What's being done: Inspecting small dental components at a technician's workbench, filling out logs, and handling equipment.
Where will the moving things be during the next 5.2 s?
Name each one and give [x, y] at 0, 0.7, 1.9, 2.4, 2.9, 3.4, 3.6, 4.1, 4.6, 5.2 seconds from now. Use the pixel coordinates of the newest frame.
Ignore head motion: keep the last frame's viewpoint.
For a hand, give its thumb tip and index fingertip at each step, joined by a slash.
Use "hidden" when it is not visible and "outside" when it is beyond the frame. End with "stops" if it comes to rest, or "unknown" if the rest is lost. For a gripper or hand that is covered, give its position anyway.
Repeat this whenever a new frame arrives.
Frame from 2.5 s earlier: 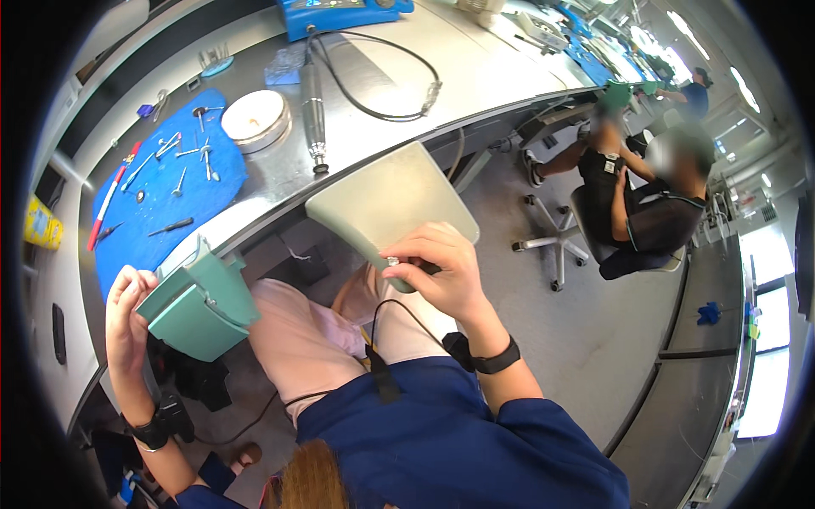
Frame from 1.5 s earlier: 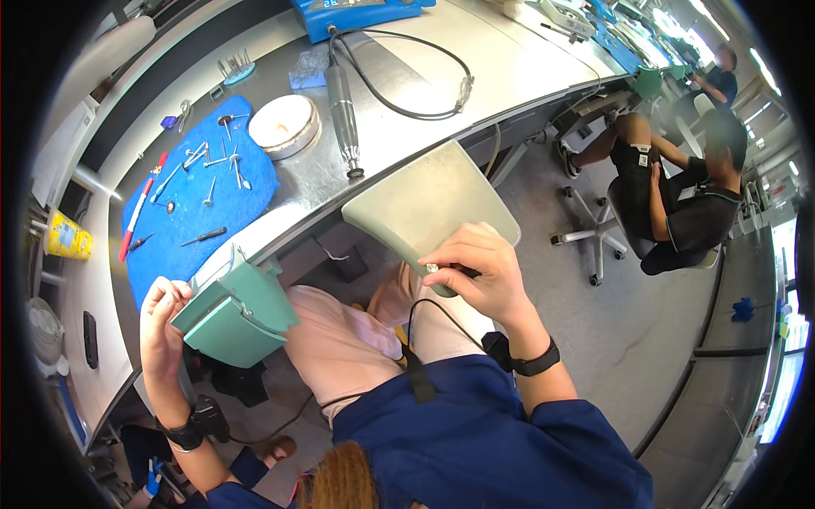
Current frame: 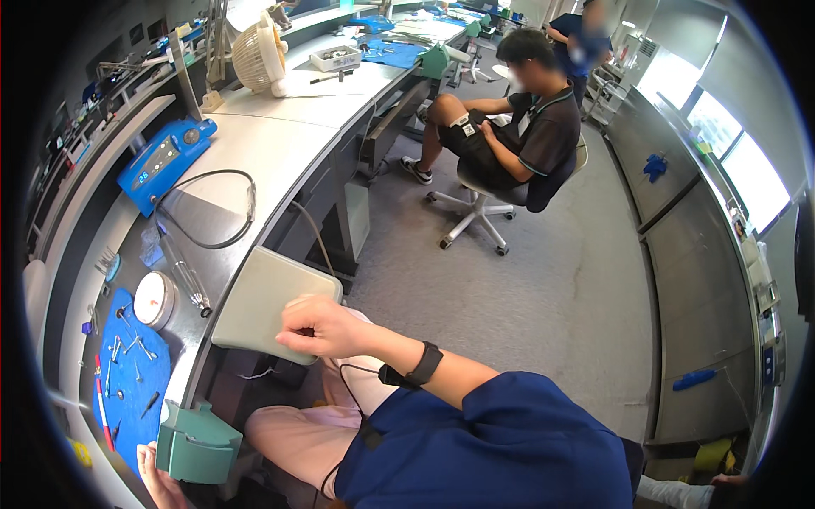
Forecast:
left hand: [146, 454]/[153, 459] [162, 465]/[153, 445] [145, 456]/[147, 446] [202, 336]/[206, 325] [186, 344]/[187, 333] [164, 415]/[169, 407] [157, 438]/[165, 431] unknown
right hand: [283, 337]/[308, 333] [284, 355]/[272, 349] [284, 349]/[274, 347] [273, 335]/[281, 342] [282, 332]/[288, 339] [320, 295]/[317, 295] [289, 309]/[289, 300] [296, 297]/[296, 292] [288, 293]/[287, 285] [314, 474]/[294, 483]

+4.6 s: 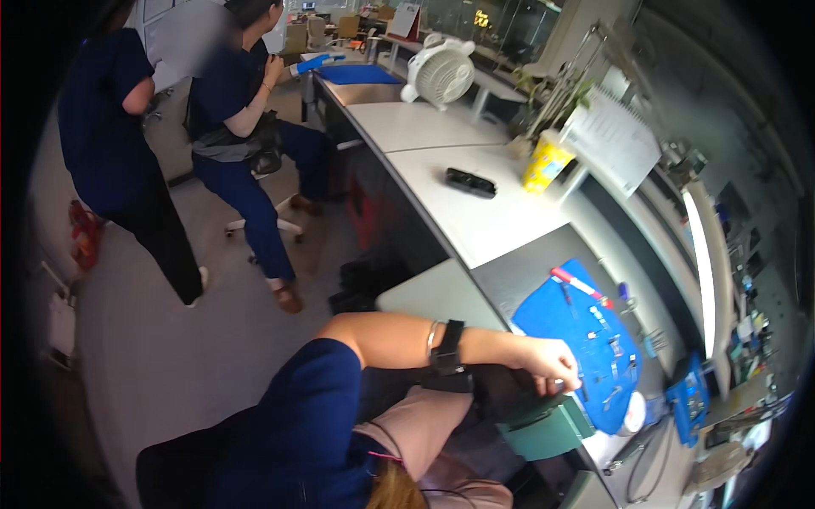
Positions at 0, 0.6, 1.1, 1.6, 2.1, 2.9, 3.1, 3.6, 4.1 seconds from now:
left hand: [577, 385]/[569, 389] [463, 503]/[463, 494] outside [357, 413]/[360, 412] [366, 387]/[369, 393] [361, 383]/[366, 388] [354, 367]/[358, 371] [216, 135]/[214, 121] [280, 301]/[284, 288]
right hand: outside outside/[487, 502] outside [624, 470]/[622, 469] [628, 380]/[621, 386] [631, 480]/[630, 426] unknown

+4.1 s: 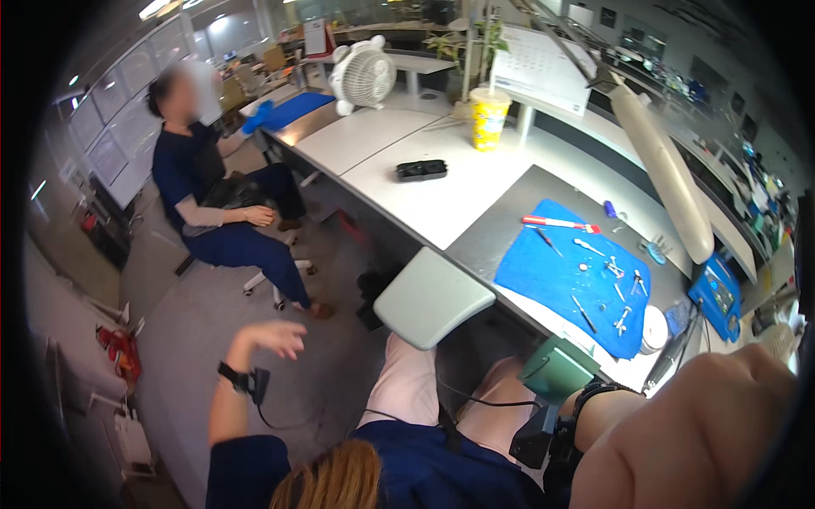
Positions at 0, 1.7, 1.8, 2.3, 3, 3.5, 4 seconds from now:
grey workbench drawer: hidden [393, 253] [395, 256] [430, 357] [414, 379] stops
left hand: [306, 335]/[307, 323] [379, 231]/[371, 203] [377, 216]/[366, 189] [389, 190]/[386, 158] [361, 300]/[370, 276] [367, 293]/[372, 274] [368, 293]/[375, 274]
right hand: [647, 508]/[604, 469] [491, 319]/[481, 319] [492, 319]/[481, 320] [433, 398]/[417, 399] [381, 428]/[380, 431] [425, 379]/[428, 377] [427, 374]/[430, 375]

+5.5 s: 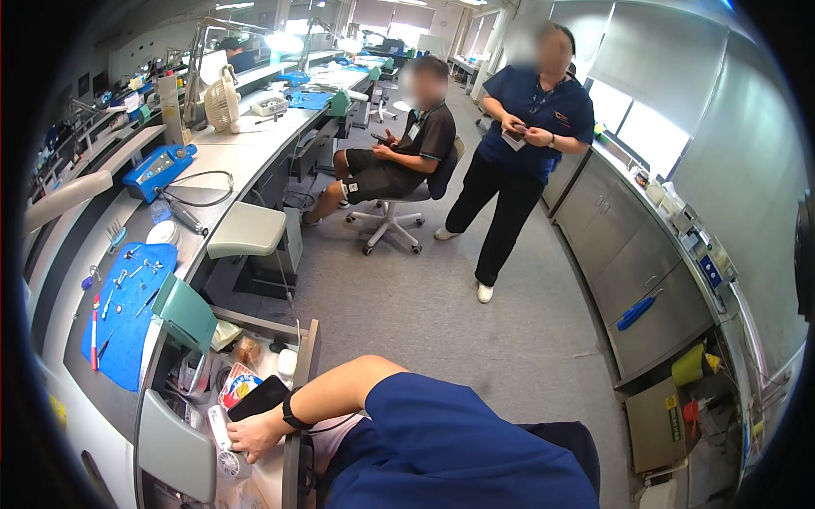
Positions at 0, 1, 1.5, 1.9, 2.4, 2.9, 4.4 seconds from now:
grey workbench drawer: [265, 414] [265, 414] [265, 414] [265, 414] [265, 414] outside [165, 505]
pink pen: hidden [264, 393] [271, 420] [311, 369] [335, 392] hidden [235, 378]
right hand: [260, 457]/[256, 456] [256, 453]/[253, 441] [263, 437]/[268, 423] [280, 405]/[286, 399] [319, 436]/[325, 417] [305, 424]/[312, 414] [215, 410]/[223, 401]

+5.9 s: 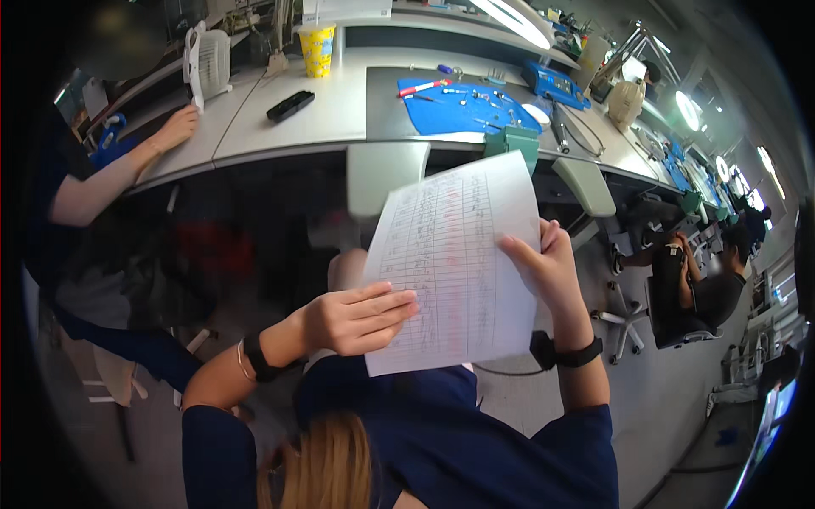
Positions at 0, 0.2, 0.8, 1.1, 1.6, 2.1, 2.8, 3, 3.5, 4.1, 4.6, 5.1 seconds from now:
pink pen: [553, 228] [557, 241] [521, 257] [512, 252] [480, 225] [562, 199] [553, 217] [550, 212] [545, 214] [561, 210] [563, 193] [470, 184]
blank log sheet: hidden hidden hidden hidden [321, 186] [360, 215] [349, 211] [347, 204] [342, 199] [294, 172] [342, 165] [337, 191]
filled-in log sheet: [448, 267] [473, 250] [436, 242] [424, 233] [398, 214] [494, 181] [478, 199] [476, 194] [472, 196] [490, 189] [494, 151] [432, 187]
left hand: [394, 322]/[383, 325] [387, 315]/[398, 286] [387, 265]/[390, 250] [374, 262]/[381, 246] [344, 235]/[348, 230] [303, 214]/[324, 218] [305, 211]/[319, 211] [301, 206]/[315, 206] [294, 203]/[307, 203] [205, 203]/[223, 190] [250, 191]/[278, 181] [274, 193]/[289, 193]
right hand: [531, 227]/[509, 230] [505, 251]/[511, 242] [488, 248]/[494, 252] [480, 249]/[499, 268] [456, 215]/[461, 233] [549, 182]/[530, 184] [535, 200]/[523, 208] [532, 196]/[521, 204] [528, 198]/[517, 203] [548, 192]/[532, 196] [544, 170]/[524, 177] [450, 174]/[445, 187]

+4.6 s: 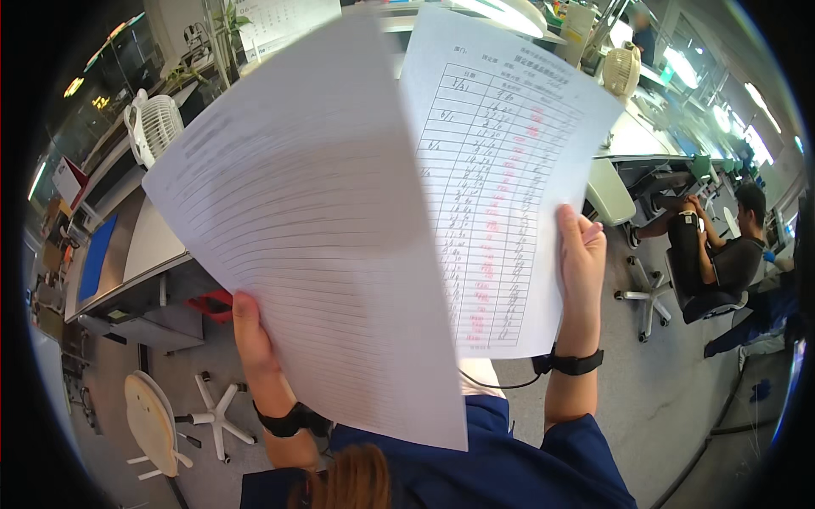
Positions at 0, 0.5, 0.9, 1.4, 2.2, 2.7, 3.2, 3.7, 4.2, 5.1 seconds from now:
pink pen: [592, 232] [478, 221] [469, 235] [460, 207] [445, 162] [436, 153] [412, 144] [402, 94] [286, 150] [303, 146]
blank log sheet: [325, 235] [328, 256] [377, 261] [362, 257] [372, 205] [357, 189] [361, 195] [308, 178] [295, 185] [295, 185]
filled-in log sheet: [503, 191] [435, 235] [443, 197] [427, 194] [413, 139] [391, 124] [384, 128] hidden hidden hidden
black plastic compartment case: [250, 168] [250, 168] [250, 168] [250, 168] [250, 168] [259, 164] [215, 167] stops
left hand: [232, 296]/[259, 270] [260, 278]/[277, 268] [316, 267]/[324, 276] [290, 268]/[306, 272] [281, 216]/[283, 200] [258, 191]/[245, 164] [218, 197]/[205, 166] [286, 231]/[300, 213] [305, 237]/[310, 229] [291, 234]/[306, 214]
right hand: [567, 206]/[542, 214] [453, 214]/[450, 229] [446, 229]/[452, 255] [428, 229]/[439, 253] [420, 169]/[435, 181] [399, 152]/[416, 155] [399, 162]/[422, 161] [410, 39]/[384, 59] [278, 136]/[285, 155] [279, 142]/[283, 162]

